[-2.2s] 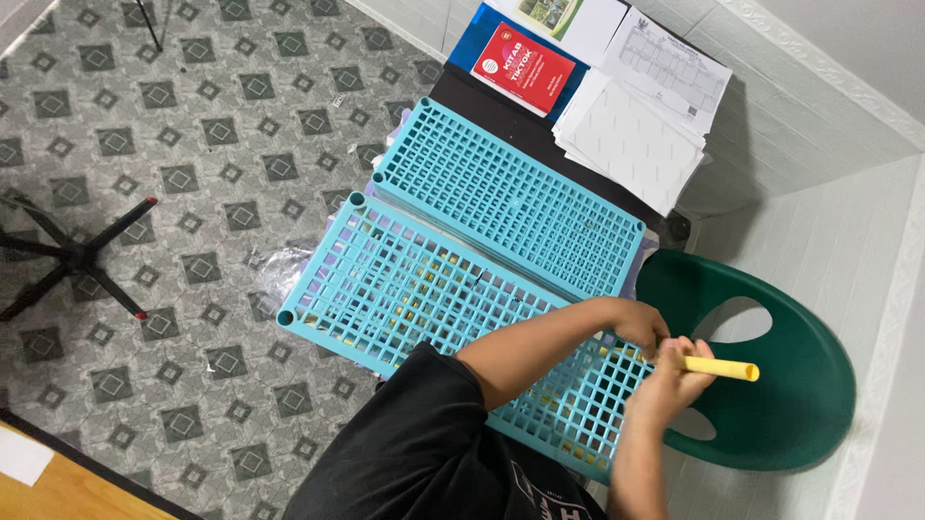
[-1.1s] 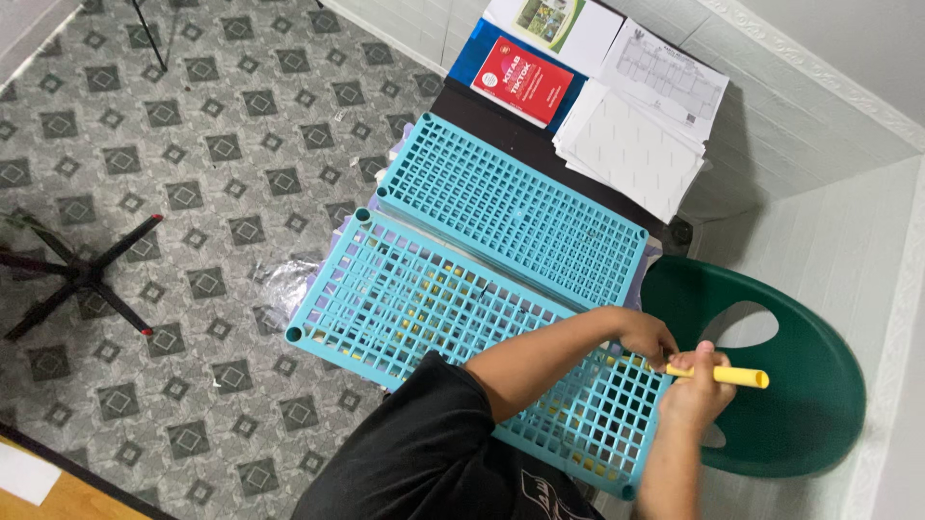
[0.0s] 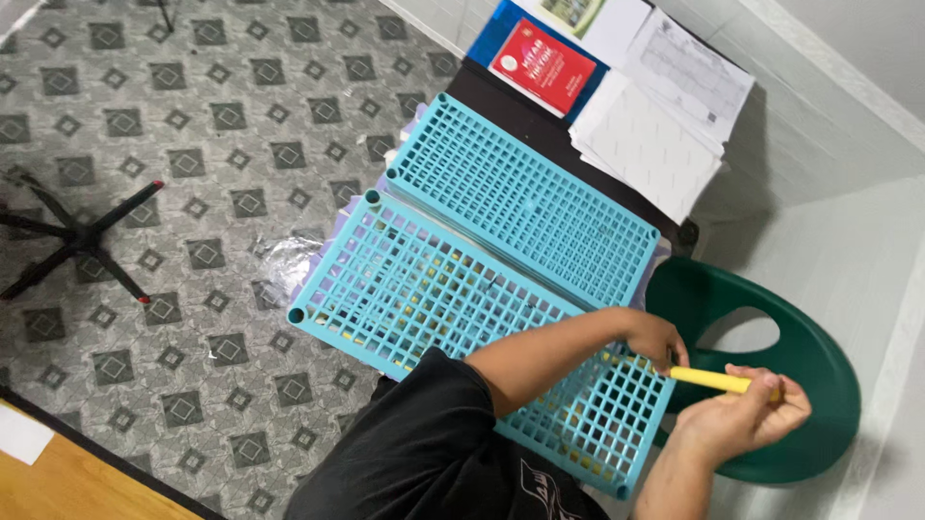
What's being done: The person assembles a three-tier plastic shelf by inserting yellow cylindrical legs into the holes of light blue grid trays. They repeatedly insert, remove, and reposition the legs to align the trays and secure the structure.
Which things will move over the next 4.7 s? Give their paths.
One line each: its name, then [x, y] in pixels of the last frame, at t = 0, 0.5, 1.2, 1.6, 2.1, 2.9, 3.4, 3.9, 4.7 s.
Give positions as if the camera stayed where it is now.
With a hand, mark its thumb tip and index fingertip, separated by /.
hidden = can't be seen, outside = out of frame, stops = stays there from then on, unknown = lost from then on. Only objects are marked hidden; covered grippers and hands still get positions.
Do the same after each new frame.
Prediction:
yellow plastic tube leg: [723, 381] [728, 388] [710, 380] [722, 371] [720, 382] [727, 379] [734, 382] [739, 374] [743, 377]
light blue grid shelf with yellow legs: [478, 337] [483, 336] [463, 307] [463, 308] [469, 305] [491, 311] [506, 323] [517, 316] [525, 319]
left hand: [665, 378]/[685, 376] [665, 381]/[685, 379] [643, 375]/[660, 376] [648, 372]/[669, 372] [649, 369]/[668, 367] [661, 368]/[678, 366] [672, 374]/[687, 369] [683, 367]/[694, 357] [697, 373]/[710, 365]
right hand: [770, 385]/[773, 385] [790, 361]/[768, 402] [751, 362]/[736, 377] [750, 360]/[744, 392] [732, 361]/[720, 385] [705, 364]/[720, 365] [710, 368]/[725, 383] [718, 365]/[736, 371] [721, 369]/[731, 378]

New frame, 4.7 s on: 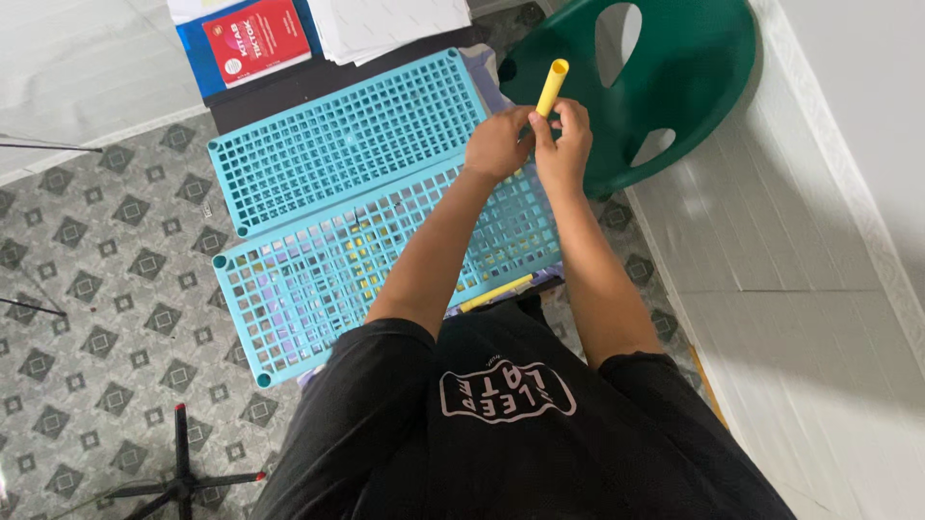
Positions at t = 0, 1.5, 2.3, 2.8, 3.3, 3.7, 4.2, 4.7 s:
yellow plastic tube leg: [549, 92] [551, 95] [540, 109] [539, 109] [543, 116] [530, 104] [548, 116] [557, 124]
light blue grid shelf with yellow legs: [396, 266] [396, 264] [403, 265] [395, 270] [402, 275] [392, 257] [393, 279] [395, 288]
left hand: [536, 129]/[536, 110] [534, 124]/[532, 117] [527, 142]/[524, 130] [523, 142]/[524, 126] [527, 146]/[522, 133] [517, 135]/[517, 107] [532, 147]/[537, 128] [541, 150]/[541, 137]
right hand: [530, 110]/[545, 105] [527, 114]/[545, 101] [514, 129]/[535, 121] [520, 133]/[524, 120] [522, 137]/[542, 131] [509, 134]/[521, 117] [532, 136]/[550, 131] [538, 143]/[561, 132]

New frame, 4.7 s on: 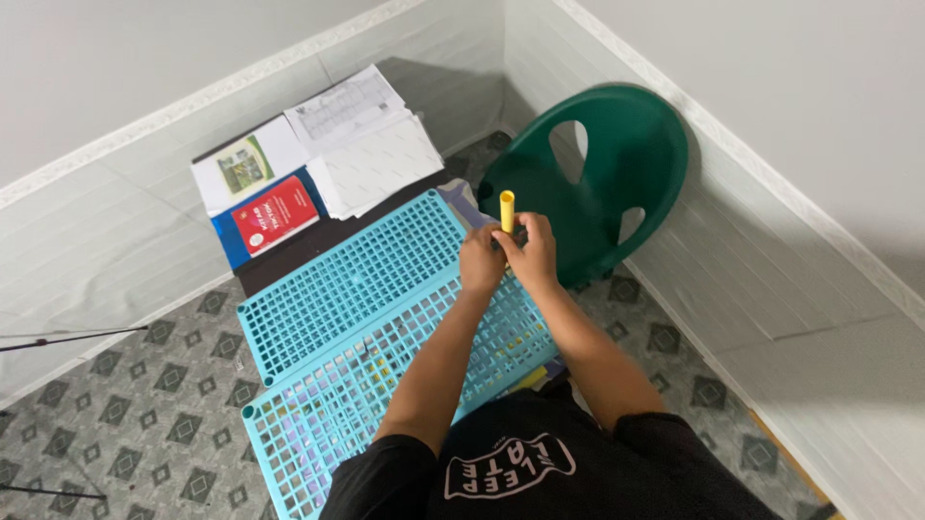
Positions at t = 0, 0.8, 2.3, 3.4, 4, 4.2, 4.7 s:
light blue grid shelf with yellow legs: [405, 389] [398, 394] [399, 398] [410, 388] [419, 380] stops

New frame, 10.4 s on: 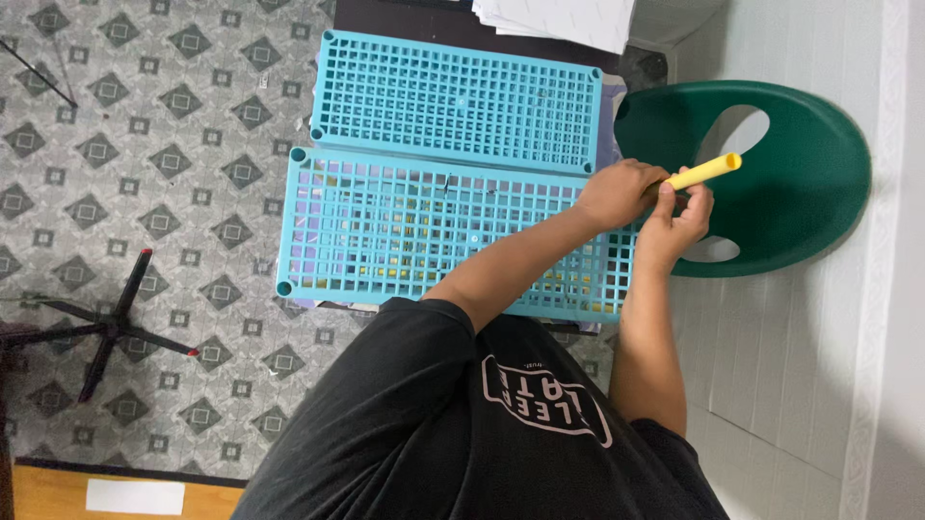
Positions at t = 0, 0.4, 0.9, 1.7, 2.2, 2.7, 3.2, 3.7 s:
yellow plastic tube leg: [698, 175] [695, 178] [698, 179] [700, 181] [694, 183] [693, 179] [693, 175] [675, 164]

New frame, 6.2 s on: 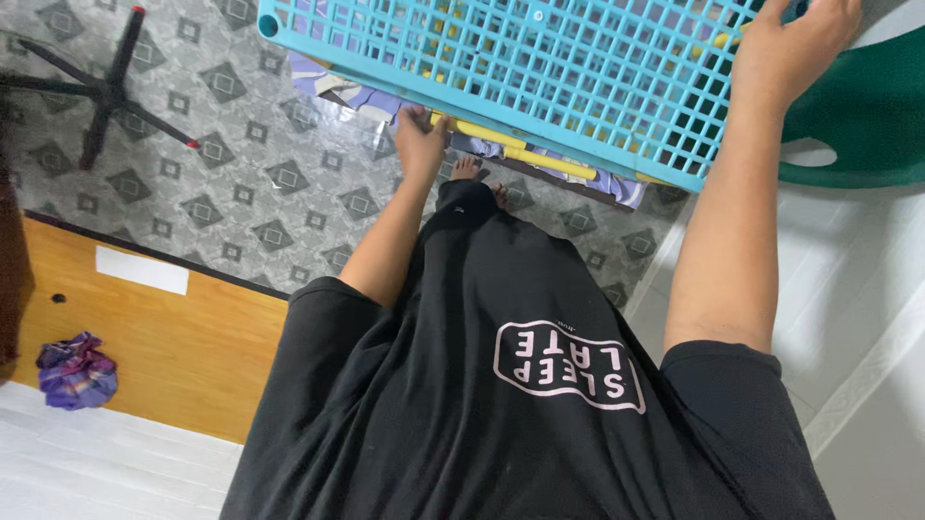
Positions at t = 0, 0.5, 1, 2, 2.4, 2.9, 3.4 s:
light blue grid shelf with yellow legs: [532, 20] [515, 8] [544, 63] [618, 60] [625, 70] [653, 70] [683, 73]
left hand: [445, 116]/[422, 114] [468, 174]/[458, 168] [390, 133]/[424, 72] outside outside [601, 8]/outside [733, 80]/[816, 30]
right hand: outside outside [694, 228]/[729, 202] [879, 124]/[850, 153] [862, 123]/[843, 139] [857, 120]/[845, 137] [868, 132]/[850, 150]

